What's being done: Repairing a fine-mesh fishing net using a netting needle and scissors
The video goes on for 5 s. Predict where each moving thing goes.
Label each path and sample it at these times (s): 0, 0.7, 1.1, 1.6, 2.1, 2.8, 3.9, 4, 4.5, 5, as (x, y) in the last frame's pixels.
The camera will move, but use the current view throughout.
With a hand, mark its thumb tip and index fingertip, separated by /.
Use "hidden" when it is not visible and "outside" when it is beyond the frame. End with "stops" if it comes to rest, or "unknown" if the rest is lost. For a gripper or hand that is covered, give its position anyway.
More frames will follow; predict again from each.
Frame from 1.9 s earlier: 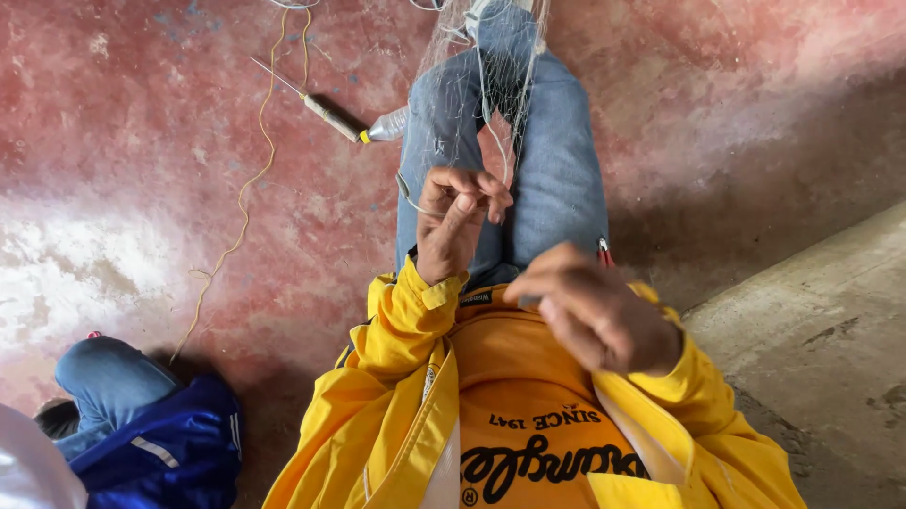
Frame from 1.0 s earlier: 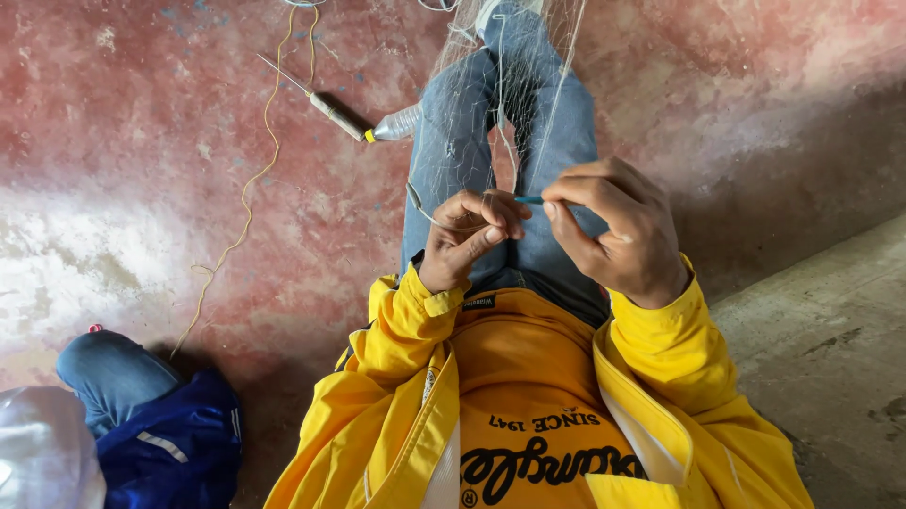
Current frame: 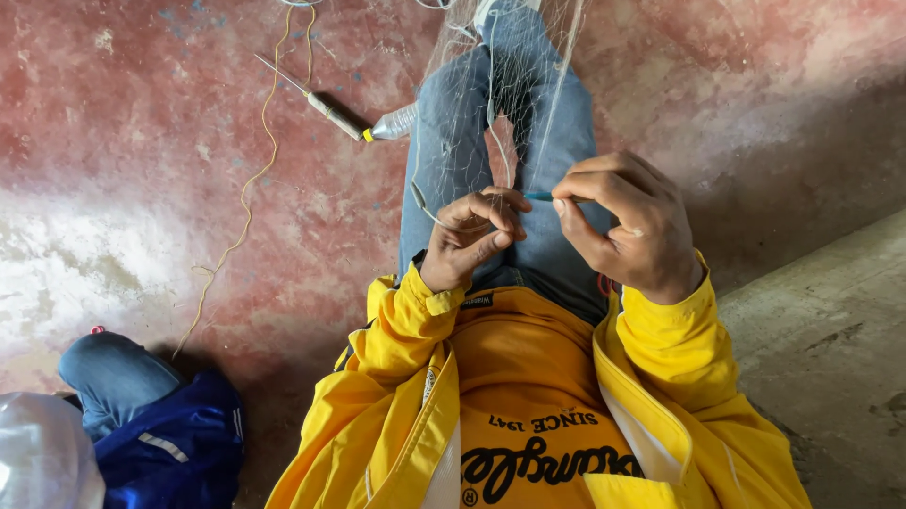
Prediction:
blue netting needle: (545, 197) (443, 446) (454, 368) (516, 221) (643, 263) (457, 323) (433, 365) (437, 378) (441, 390) (431, 351)
fine-mesh fishing net with weighted cord: (495, 99) (498, 92) (496, 93) (492, 99) (491, 99) (493, 90) (483, 89) (482, 88) (476, 82) (478, 80)
left hand: (513, 240)/(512, 235) (524, 211)/(511, 206) (478, 188)/(490, 200) (491, 200)/(501, 213) (506, 205)/(513, 219) (492, 210)/(503, 208) (465, 205)/(472, 189) (478, 207)/(478, 190) (477, 194)/(476, 188) (445, 193)/(464, 183)
right hand: (560, 190)/(550, 188) (463, 443)/(433, 450) (464, 357)/(441, 366) (527, 220)/(520, 206) (623, 261)/(609, 261) (450, 327)/(445, 314) (429, 372)/(428, 358) (429, 387)/(428, 372) (434, 401)/(445, 390) (422, 356)/(433, 348)

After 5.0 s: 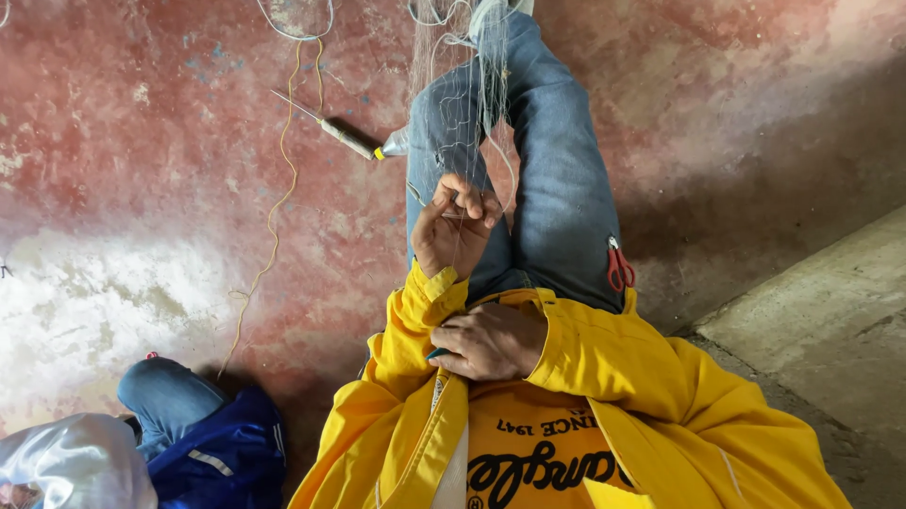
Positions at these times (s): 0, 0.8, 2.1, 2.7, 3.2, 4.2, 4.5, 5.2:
blue netting needle: (439, 353) (439, 350) (470, 384) (598, 192) (556, 200) (517, 214) (568, 252) (519, 182)
fine-mesh fishing net with weighted cord: (462, 88) (457, 91) (473, 95) (485, 92) (504, 96) (487, 99) (483, 99) (489, 95)
left hand: (441, 199)/(459, 188) (445, 200)/(457, 188) (478, 207)/(478, 192) (439, 183)/(488, 210) (457, 180)/(502, 205) (465, 177)/(502, 198) (457, 169)/(499, 195) (467, 171)/(499, 198)
right hand: (430, 359)/(442, 350) (435, 356)/(446, 348) (463, 407)/(462, 390) (612, 201)/(582, 171) (550, 198)/(538, 188) (515, 222)/(501, 208) (570, 252)/(558, 242) (495, 205)/(482, 198)

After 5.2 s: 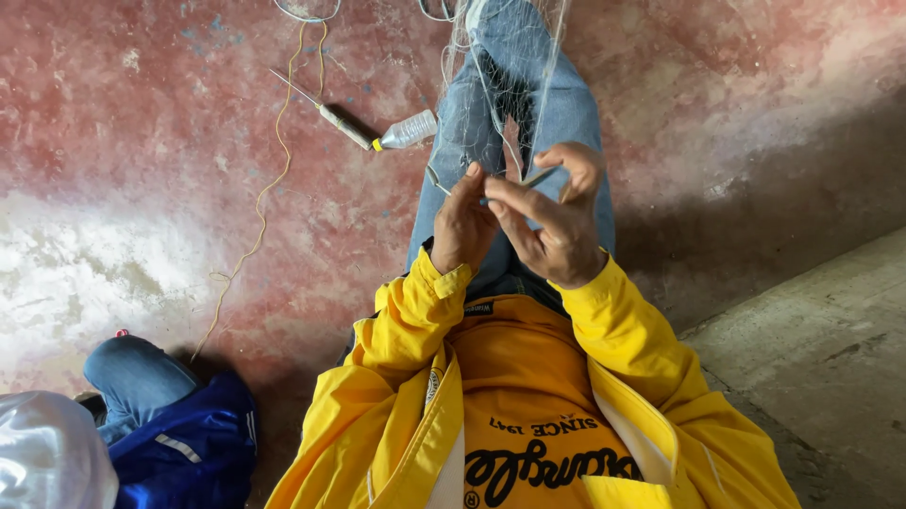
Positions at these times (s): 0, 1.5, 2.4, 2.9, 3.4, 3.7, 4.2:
blue netting needle: (529, 182) (585, 330) (515, 386) (475, 378) (480, 349) (551, 183) (518, 219)
left hand: (471, 167)/(502, 197) (500, 150)/(531, 164) (503, 166)/(516, 171) (506, 222)/(510, 204) (498, 230)/(497, 225) (499, 249)/(494, 244) (500, 255)/(497, 250)
right hand: (502, 204)/(490, 196) (561, 340)/(539, 336) (489, 395)/(513, 388) (458, 397)/(469, 384) (490, 351)/(455, 338) (560, 186)/(550, 171) (522, 218)/(506, 201)

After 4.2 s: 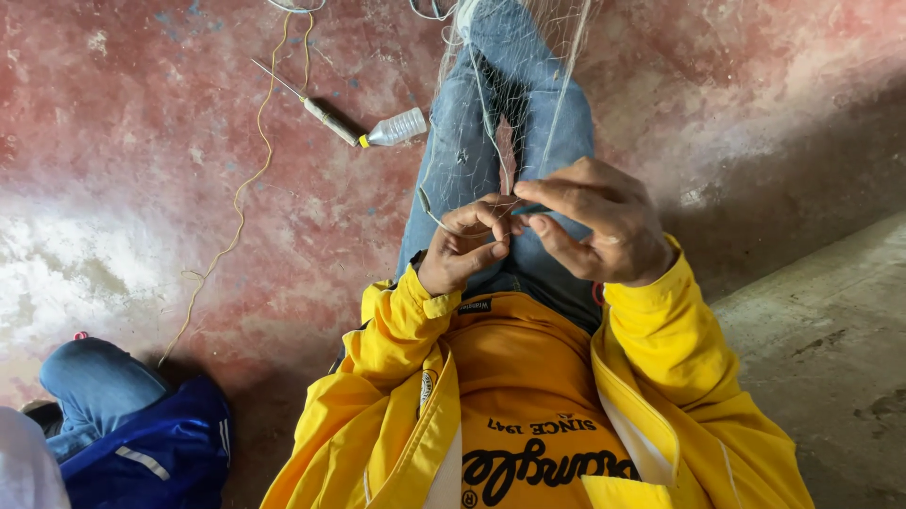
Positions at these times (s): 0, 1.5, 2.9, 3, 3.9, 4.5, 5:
blue netting needle: (532, 211) (498, 242) (399, 413) (399, 407) (401, 396) (399, 410) (398, 418)
left hand: (505, 249)/(501, 245) (496, 231)/(517, 225) (500, 204)/(518, 206) (490, 204)/(509, 212) (470, 220)/(488, 229) (464, 211)/(488, 223) (464, 211)/(483, 223)
right hand: (536, 210)/(520, 192) (494, 244)/(483, 222) (409, 415)/(392, 423) (408, 410)/(393, 418) (412, 399)/(392, 405) (409, 410)/(396, 421) (410, 418)/(397, 427)

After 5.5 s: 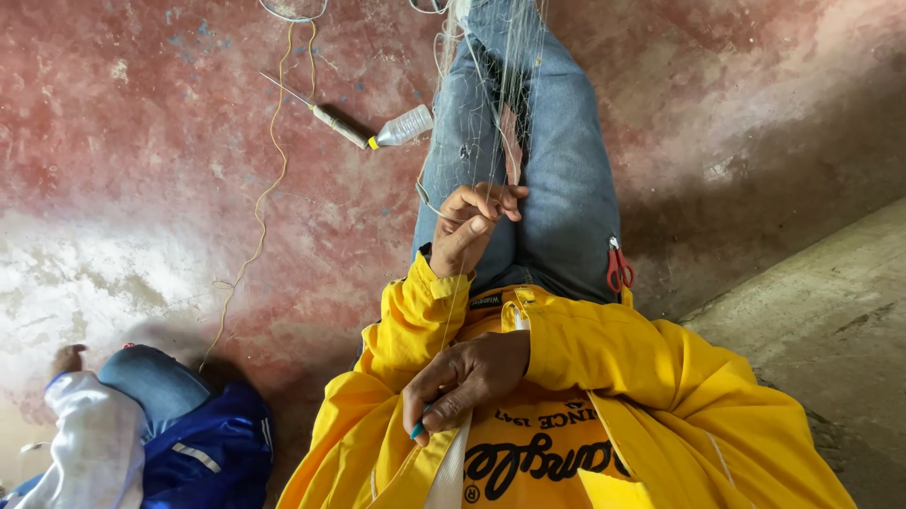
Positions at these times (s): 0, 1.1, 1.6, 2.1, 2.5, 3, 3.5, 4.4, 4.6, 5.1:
blue netting needle: (419, 427) (502, 196) (514, 194) (518, 191) (602, 225) (525, 195) (625, 232) (602, 273) (564, 320) (556, 362)
fine-mesh fishing net with weighted cord: (484, 96) (476, 97) (461, 107) (471, 106) (478, 101) (476, 92) (472, 97) (474, 96) (473, 99) (480, 99)
left hand: (486, 220)/(492, 220) (469, 185)/(494, 223) (474, 186)/(500, 223) (493, 187)/(513, 223) (505, 179)/(524, 213) (502, 182)/(520, 219) (503, 178)/(518, 214) (488, 167)/(506, 211) (497, 171)/(507, 212) (516, 176)/(509, 210)
right hand: (431, 424)/(415, 438) (504, 190)/(489, 182) (514, 194)/(511, 186) (514, 192)/(519, 177) (583, 240)/(559, 242) (526, 190)/(516, 185) (607, 232)/(600, 234) (574, 283)/(557, 279) (537, 329)/(521, 324) (511, 362)/(491, 364)

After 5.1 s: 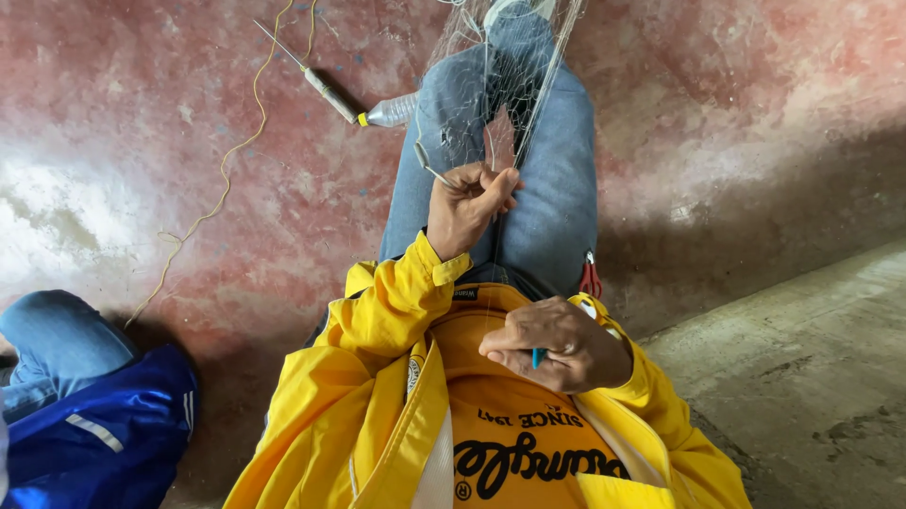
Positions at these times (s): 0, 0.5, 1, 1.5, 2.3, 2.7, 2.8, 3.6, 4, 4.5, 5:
blue netting needle: (537, 356) (529, 305) (534, 256) (535, 266) (575, 231) (709, 240) (635, 242) (492, 222) (456, 400) (499, 456) (494, 210)
fine-mesh fishing net with weighted cord: (498, 88) (477, 75) (493, 109) (499, 122) (492, 110) (483, 110) (484, 101) (499, 90) (491, 96) (490, 96) (476, 94)
left hand: (518, 171)/(504, 204) (390, 146)/(403, 111) (433, 201)/(453, 178) (445, 188)/(465, 178) (432, 197)/(445, 201) (467, 212)/(470, 196) (469, 211)/(474, 207) (476, 219)/(483, 216) (482, 243)/(473, 226) (499, 239)/(468, 228) (469, 184)/(452, 202)
right hand: (491, 352)/(472, 350) (505, 310)/(492, 305) (515, 257)/(509, 220) (511, 262)/(509, 257) (562, 233)/(559, 206) (721, 249)/(724, 239) (634, 246)/(630, 250) (497, 230)/(492, 209) (463, 398)/(437, 401) (510, 447)/(482, 460) (517, 211)/(496, 200)

